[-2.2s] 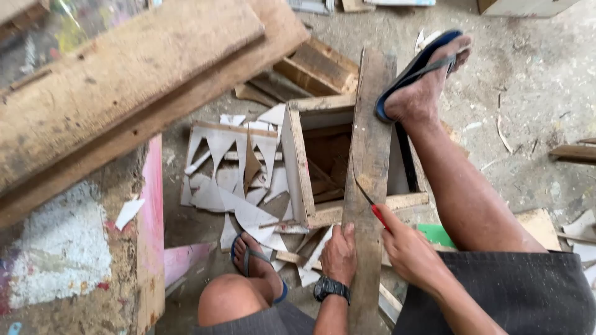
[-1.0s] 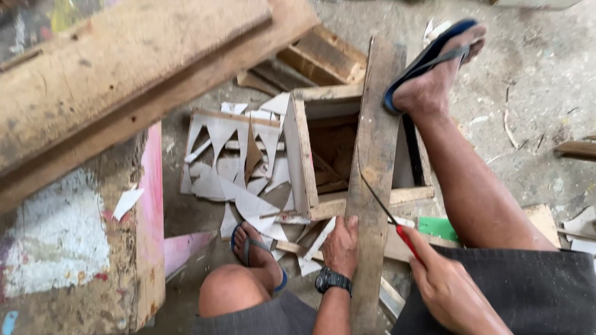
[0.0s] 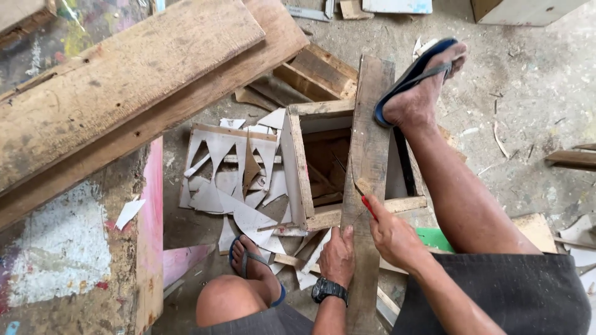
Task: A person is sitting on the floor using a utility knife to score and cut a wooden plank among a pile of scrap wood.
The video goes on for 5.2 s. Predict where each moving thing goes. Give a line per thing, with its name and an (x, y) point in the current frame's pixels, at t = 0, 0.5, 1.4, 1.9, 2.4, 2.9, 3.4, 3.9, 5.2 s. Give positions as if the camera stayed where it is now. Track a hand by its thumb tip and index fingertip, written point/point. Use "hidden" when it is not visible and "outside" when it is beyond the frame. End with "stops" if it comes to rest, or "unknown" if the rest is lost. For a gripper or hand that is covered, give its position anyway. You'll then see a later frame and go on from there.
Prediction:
narrow hand saw with red handle: (364, 199) (363, 197) (365, 201) (363, 201) (377, 221) (397, 253) (364, 203) (382, 223) (370, 207)
left hand: (348, 229)/(342, 239) (348, 227)/(343, 238) (347, 228)/(342, 240) (347, 230)/(342, 242) (345, 231)/(340, 237) (345, 233)/(340, 245) (351, 234)/(338, 245) (349, 242)/(338, 241) (348, 239)/(341, 247)
right hand: (443, 54)/(464, 53) (384, 66)/(457, 42) (461, 51)/(462, 59) (437, 51)/(465, 54) (388, 75)/(459, 44) (460, 58)/(463, 64) (418, 49)/(465, 48) (389, 68)/(457, 45) (463, 53)/(463, 58)

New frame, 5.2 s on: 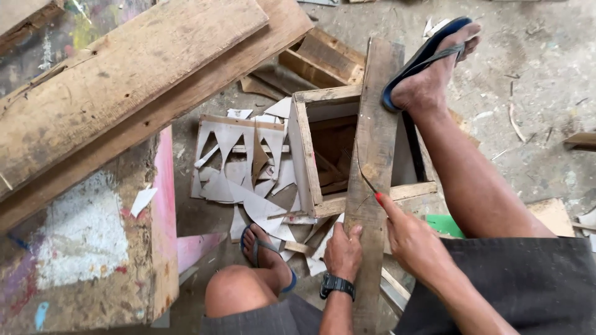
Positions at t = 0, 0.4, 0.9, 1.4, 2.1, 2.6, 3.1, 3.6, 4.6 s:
narrow hand saw with red handle: (377, 195) (388, 207) (412, 240) (378, 196) (384, 206) (372, 189) (407, 238) (375, 189) (410, 235)
right hand: (474, 33)/(475, 39) (402, 46)/(477, 22) (473, 37)/(481, 42) (407, 42)/(474, 24) (400, 46)/(474, 24) (479, 30)/(478, 39) (483, 36)/(478, 46) (478, 30)/(479, 39) (459, 33)/(484, 34)

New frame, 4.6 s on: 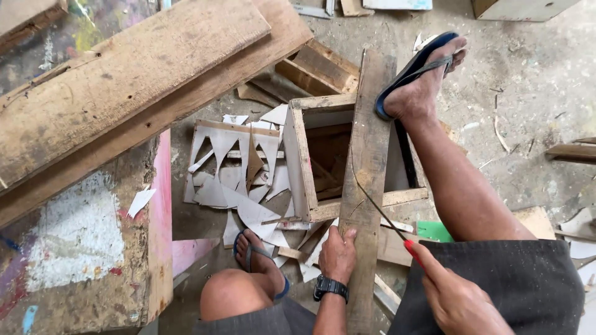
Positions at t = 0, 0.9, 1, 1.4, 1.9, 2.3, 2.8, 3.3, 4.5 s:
narrow hand saw with red handle: (402, 239) (392, 227) (370, 200) (367, 195) (396, 228) (370, 196) (364, 190) (409, 243) (364, 191)
right hand: (441, 45)/(465, 46) (382, 56)/(459, 39) (432, 40)/(465, 43) (460, 46)/(461, 49) (458, 45)/(462, 44) (456, 49)/(461, 50) (383, 54)/(455, 33) (461, 48)/(463, 49) (436, 47)/(462, 46)

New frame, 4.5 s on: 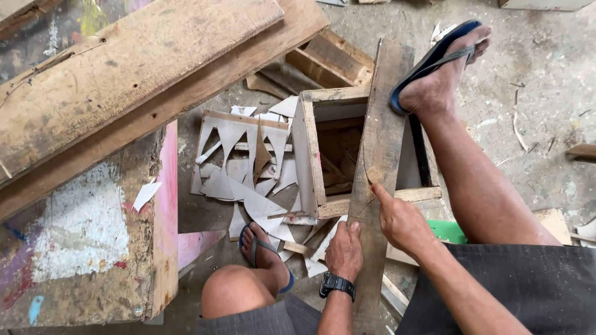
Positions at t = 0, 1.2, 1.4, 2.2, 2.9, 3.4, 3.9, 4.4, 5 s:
narrow hand saw with red handle: (372, 184) (396, 213) (375, 184) (375, 185) (376, 187) (394, 206) (405, 219) (377, 186) (388, 201)
right hand: (461, 35)/(487, 36) (449, 33)/(492, 29) (486, 34)/(493, 35) (489, 32)/(491, 36) (493, 33)/(490, 37) (493, 32)/(493, 34) (488, 37)/(493, 36) (494, 31)/(489, 39) (473, 34)/(495, 32)

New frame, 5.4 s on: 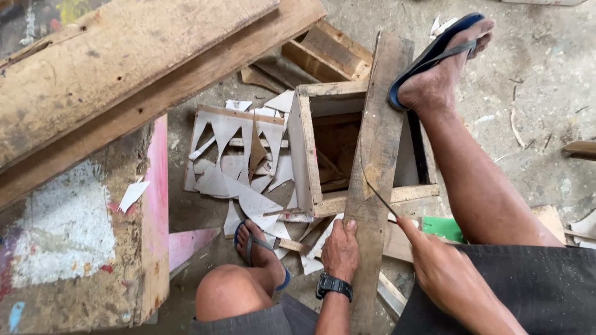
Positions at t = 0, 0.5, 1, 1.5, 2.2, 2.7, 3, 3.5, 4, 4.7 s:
narrow hand saw with red handle: (394, 214) (373, 189) (411, 232) (394, 217) (395, 213) (377, 196) (419, 240) (377, 189) (382, 198) (414, 233)
right hand: (464, 31)/(491, 29) (398, 51)/(483, 23) (434, 30)/(488, 24) (410, 39)/(483, 27) (440, 32)/(487, 26) (406, 42)/(486, 26) (491, 35)/(492, 38) (407, 41)/(491, 18) (414, 35)/(489, 18) (425, 55)/(487, 22)

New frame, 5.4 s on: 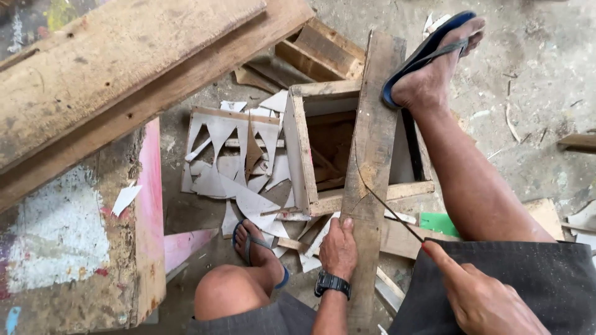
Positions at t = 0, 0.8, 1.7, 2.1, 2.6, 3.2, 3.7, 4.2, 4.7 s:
narrow hand saw with red handle: (416, 237) (412, 231) (373, 194) (392, 214) (368, 190) (367, 192) (392, 210) (381, 196) (389, 214)
right hand: (405, 45)/(473, 21) (409, 36)/(477, 23) (400, 43)/(474, 19) (464, 38)/(473, 42) (395, 43)/(474, 16) (487, 41)/(483, 46) (485, 38)/(487, 35) (483, 33)/(496, 33) (473, 34)/(481, 38)

